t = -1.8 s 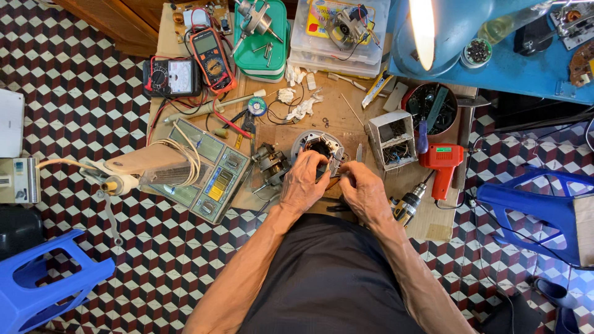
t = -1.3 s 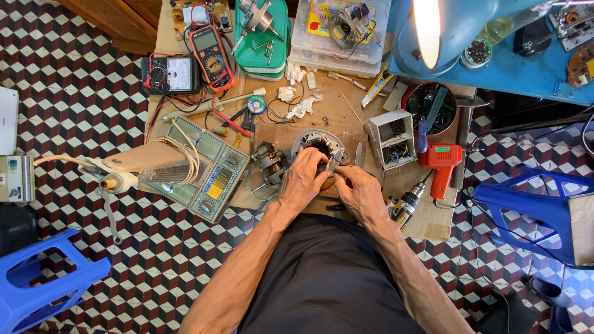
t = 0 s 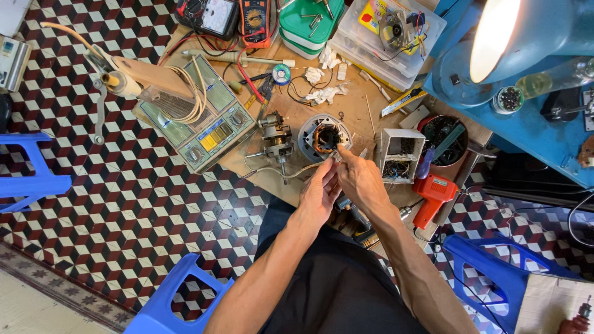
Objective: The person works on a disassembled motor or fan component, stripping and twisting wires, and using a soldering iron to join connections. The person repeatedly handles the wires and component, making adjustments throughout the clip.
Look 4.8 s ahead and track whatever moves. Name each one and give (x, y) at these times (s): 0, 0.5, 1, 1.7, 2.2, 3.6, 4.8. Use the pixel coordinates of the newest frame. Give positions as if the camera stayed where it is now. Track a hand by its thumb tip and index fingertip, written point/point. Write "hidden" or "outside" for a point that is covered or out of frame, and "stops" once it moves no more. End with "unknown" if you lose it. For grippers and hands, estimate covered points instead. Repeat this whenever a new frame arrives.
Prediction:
thin white binding string: (336, 157) (336, 158) (336, 155) (341, 164) (344, 166) (343, 163) (350, 163)
left hand: (327, 163)/(333, 163) (332, 162)/(334, 164) (334, 157)/(336, 160) (330, 166)/(333, 171) (337, 173)/(332, 174) (340, 171)/(341, 168) (336, 160)/(333, 155)
right hand: (343, 166)/(340, 145) (347, 168)/(339, 149) (348, 164)/(340, 149) (351, 161)/(343, 147) (354, 170)/(349, 147) (346, 172)/(347, 166) (352, 178)/(362, 148)

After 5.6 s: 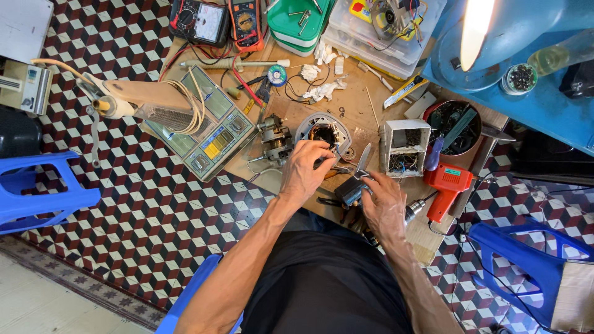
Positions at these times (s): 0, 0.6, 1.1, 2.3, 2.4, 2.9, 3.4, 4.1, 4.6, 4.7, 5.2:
thin white binding string: (351, 170) (347, 160) (336, 160) (338, 154) (339, 153) (335, 153) (341, 162) (340, 175) (346, 181) stops
right hand: (366, 190)/(364, 180) (335, 166)/(334, 159) (344, 166)/(338, 165) (346, 159)/(340, 168) (348, 159)/(339, 166) (340, 155)/(335, 159) (348, 172)/(354, 161) (350, 192)/(346, 194) (359, 198)/(357, 203) (360, 197)/(358, 202) (367, 205)/(365, 206)

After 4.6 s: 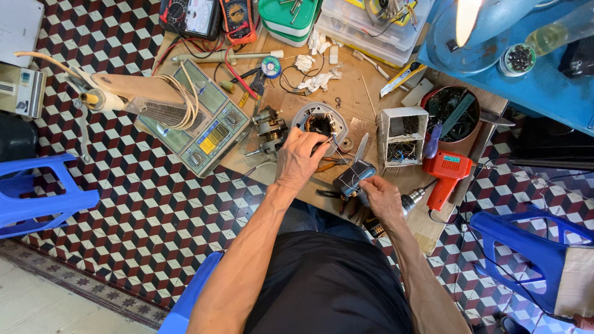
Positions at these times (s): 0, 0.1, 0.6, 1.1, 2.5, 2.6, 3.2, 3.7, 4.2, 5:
thin white binding string: (348, 167) (348, 167) (350, 167) (348, 167) (357, 163) (361, 166) (373, 167) (390, 167) (382, 173) (356, 166)
left hand: (328, 147)/(323, 141) (327, 147)/(323, 141) (328, 145)/(322, 140) (326, 144)/(321, 140) (326, 144)/(320, 139) (326, 143)/(320, 138) (326, 143)/(321, 138) (341, 161)/(338, 149) (374, 201)/(376, 196) (337, 189)/(332, 186)
right hand: (363, 183)/(361, 189) (363, 183)/(361, 188) (371, 191)/(369, 192) (358, 195)/(357, 193) (386, 186)/(383, 188) (392, 189)/(388, 190) (415, 191)/(410, 196) (422, 185)/(410, 192) (399, 182)/(390, 183) (351, 188)/(348, 187)

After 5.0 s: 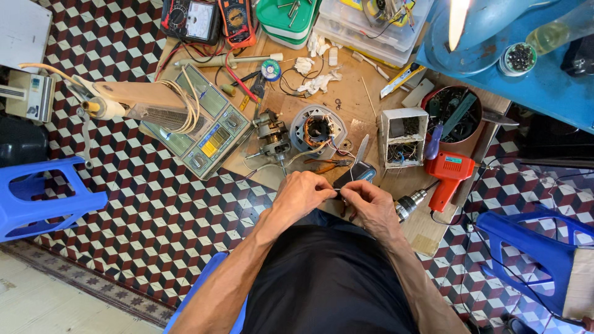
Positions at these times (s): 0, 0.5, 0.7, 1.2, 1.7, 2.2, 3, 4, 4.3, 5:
thin white binding string: (352, 171) (338, 149) (334, 150) (333, 150) (334, 147) (336, 147) (339, 155) (354, 174) (352, 172) (338, 148)
left hand: (332, 194)/(328, 190) (326, 160)/(327, 157) (324, 159)/(325, 155) (326, 158)/(327, 153) (323, 156)/(315, 140) (325, 152)/(320, 141) (329, 162)/(329, 160) (349, 191)/(351, 190) (353, 185)/(355, 187) (327, 156)/(332, 152)
right hand: (347, 192)/(344, 192) (354, 143)/(354, 144) (349, 145)/(349, 148) (344, 143)/(345, 146) (347, 142)/(348, 147) (349, 145)/(347, 150) (350, 151)/(352, 156) (366, 190)/(363, 191) (366, 185)/(363, 185) (351, 143)/(351, 144)

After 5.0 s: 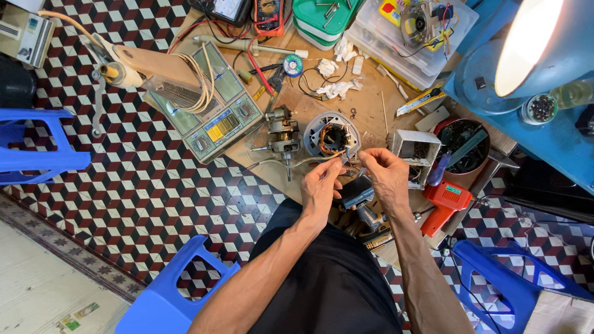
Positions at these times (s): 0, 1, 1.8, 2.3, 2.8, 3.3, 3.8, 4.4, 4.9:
left hand: (337, 163)/(341, 159) (341, 162)/(345, 157) (339, 164)/(335, 151) (339, 158)/(337, 150) (338, 157)/(338, 150) (338, 157)/(338, 150) (332, 163)/(333, 148) (332, 163)/(333, 144) (328, 167)/(329, 167)

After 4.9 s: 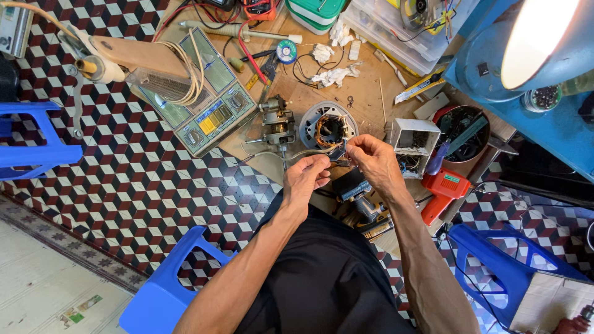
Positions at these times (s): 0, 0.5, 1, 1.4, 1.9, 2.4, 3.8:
thin white binding string: (339, 154) (341, 152) (339, 154) (334, 154) (331, 171) (334, 168) (336, 153)
left hand: (324, 160)/(325, 160) (329, 154)/(332, 156) (326, 157)/(330, 158) (307, 172)/(309, 173) (318, 177)/(317, 179) (321, 177)/(317, 179) (324, 145)/(327, 130)
right hand: (350, 147)/(348, 148) (349, 146)/(347, 149) (343, 139)/(346, 151) (358, 136)/(356, 151) (337, 174)/(335, 178) (360, 169)/(354, 166) (344, 174)/(343, 169)

